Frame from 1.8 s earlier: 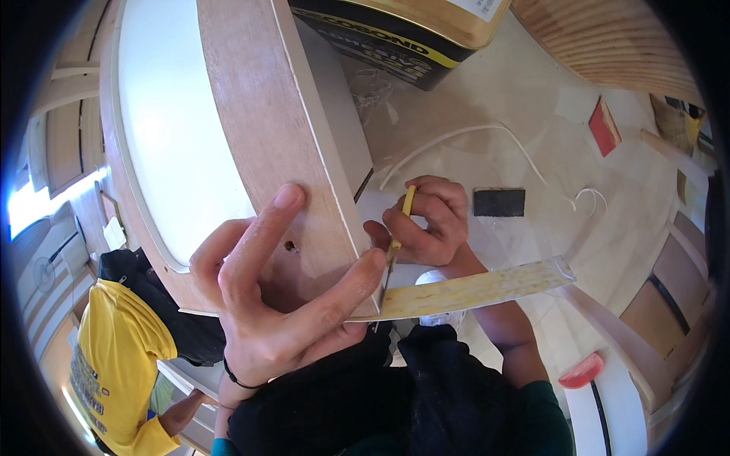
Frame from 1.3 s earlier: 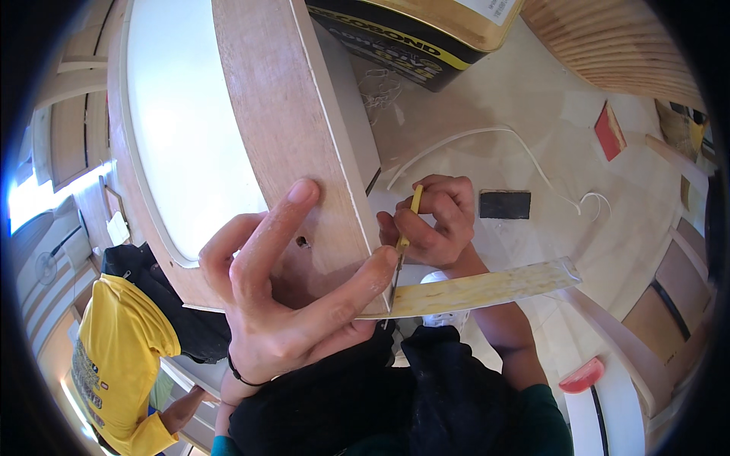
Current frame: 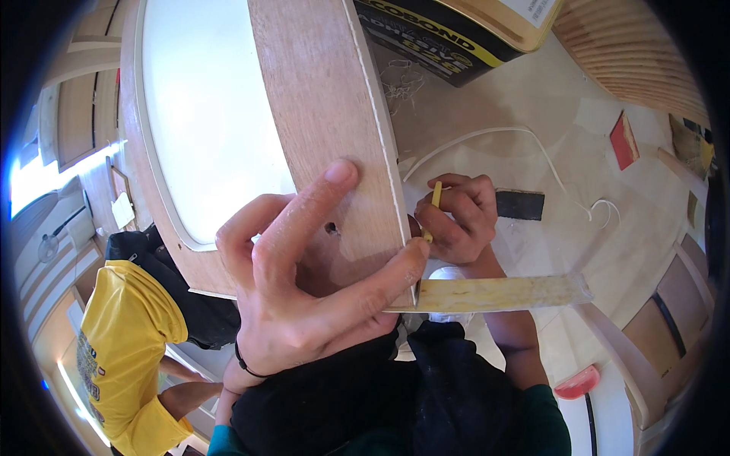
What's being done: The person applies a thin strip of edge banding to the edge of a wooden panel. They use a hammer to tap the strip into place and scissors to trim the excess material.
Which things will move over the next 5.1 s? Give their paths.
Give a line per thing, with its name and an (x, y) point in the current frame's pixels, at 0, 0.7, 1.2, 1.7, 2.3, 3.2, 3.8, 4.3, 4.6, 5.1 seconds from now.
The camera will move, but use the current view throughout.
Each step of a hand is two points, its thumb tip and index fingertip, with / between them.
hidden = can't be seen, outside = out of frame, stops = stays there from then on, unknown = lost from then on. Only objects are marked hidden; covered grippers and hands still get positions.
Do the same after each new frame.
yellow-handled scissors: (427, 234) (419, 223) (419, 247) (416, 253) (425, 257) (424, 261) stops
short end piece of edge banding: (504, 293) (504, 293) (469, 315) (465, 322) (468, 324) (468, 326) stops
left hand: (410, 319)/(397, 253) (406, 327)/(391, 259) (490, 356)/(515, 334) (483, 362)/(503, 351) (481, 364)/(503, 355) (486, 365)/(507, 352) (487, 367)/(505, 354) (488, 368)/(507, 357) (490, 366)/(507, 356) (491, 363)/(507, 356)
right hand: (392, 208)/(411, 209) (380, 221)/(395, 208) (395, 217)/(405, 211) (384, 236)/(407, 225) (399, 229)/(417, 230) (387, 237)/(413, 236) (383, 247)/(408, 237) (398, 243)/(415, 239) (383, 242)/(405, 232) (393, 241)/(411, 238)

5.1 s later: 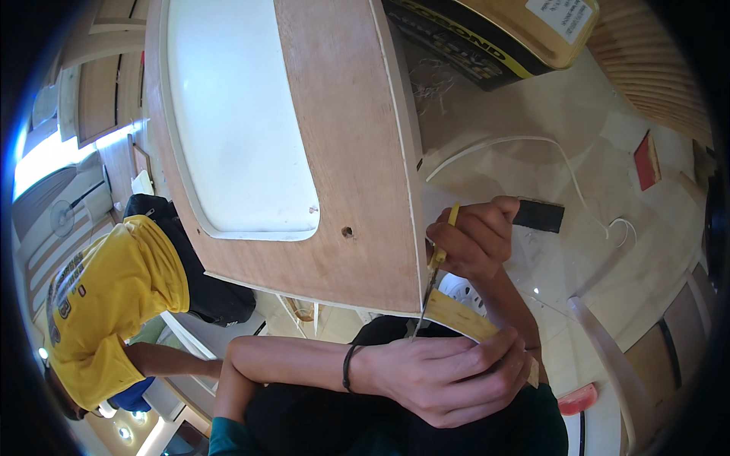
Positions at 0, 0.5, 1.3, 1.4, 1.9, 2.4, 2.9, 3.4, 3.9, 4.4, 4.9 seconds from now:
yellow-handled scissors: (438, 258) (444, 253) (448, 258) (450, 257) (517, 224) (483, 221) (461, 217) stops
short end piece of edge banding: (479, 327) (484, 332) (495, 319) (497, 317) (457, 232) (429, 181) stops
left hand: (499, 363)/(516, 357) (503, 369)/(524, 363) (505, 369)/(527, 359) (508, 371)/(530, 358) (466, 357)/(487, 354) (434, 280)/(418, 289) (429, 242)/(416, 257) (429, 241)/(417, 250) (427, 246)/(416, 256) (412, 266)/(400, 239) (414, 262)/(374, 203)
right hand: (412, 231)/(430, 229) (413, 226)/(439, 225) (441, 224)/(447, 226) (435, 222)/(448, 228) (495, 208)/(524, 200) (471, 212)/(503, 200) (464, 222)/(481, 199) (460, 221)/(479, 196) (462, 218)/(478, 193) (465, 222)/(472, 200) (390, 238)/(392, 217)

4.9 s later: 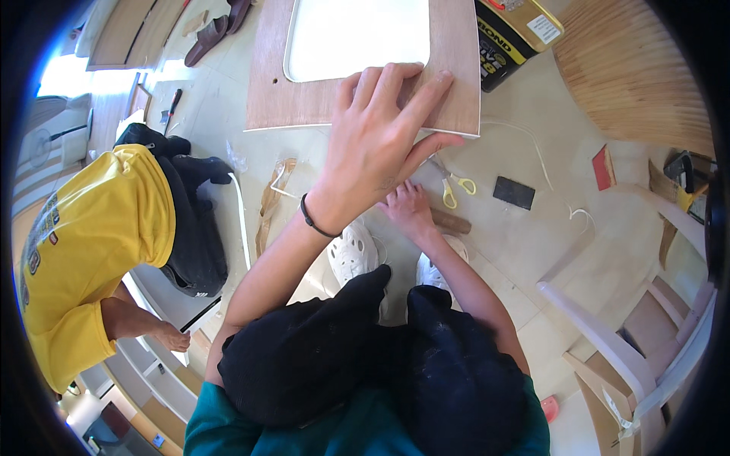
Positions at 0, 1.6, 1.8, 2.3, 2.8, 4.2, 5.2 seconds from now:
claw hammer with wooden handle: (436, 218) (443, 202) (382, 217) (186, 200) (172, 171) (413, 204) (417, 205)
left hand: (452, 141)/(447, 78) (430, 148)/(458, 99) (321, 128)/(301, 63) (264, 144)/(269, 125) (269, 136)/(274, 122) (273, 154)/(260, 115) (292, 146)/(284, 121)
right hand: (380, 204)/(387, 183) (467, 207)/(475, 195) (424, 233)/(429, 211) (298, 218)/(292, 182) (291, 205)/(283, 170) (396, 222)/(396, 207) (396, 220)/(398, 203)

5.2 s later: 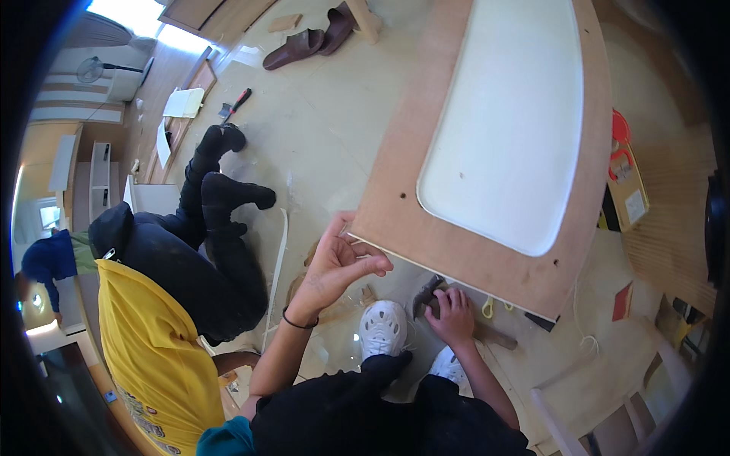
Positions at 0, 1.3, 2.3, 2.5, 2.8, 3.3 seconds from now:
claw hammer with wooden handle: (465, 323) (484, 346) stops
left hand: (379, 254)/(376, 218) (380, 249)/(384, 229) (489, 301)/(511, 298) (491, 301)/(512, 299) (494, 304)/(513, 299) (487, 293)/(499, 288)

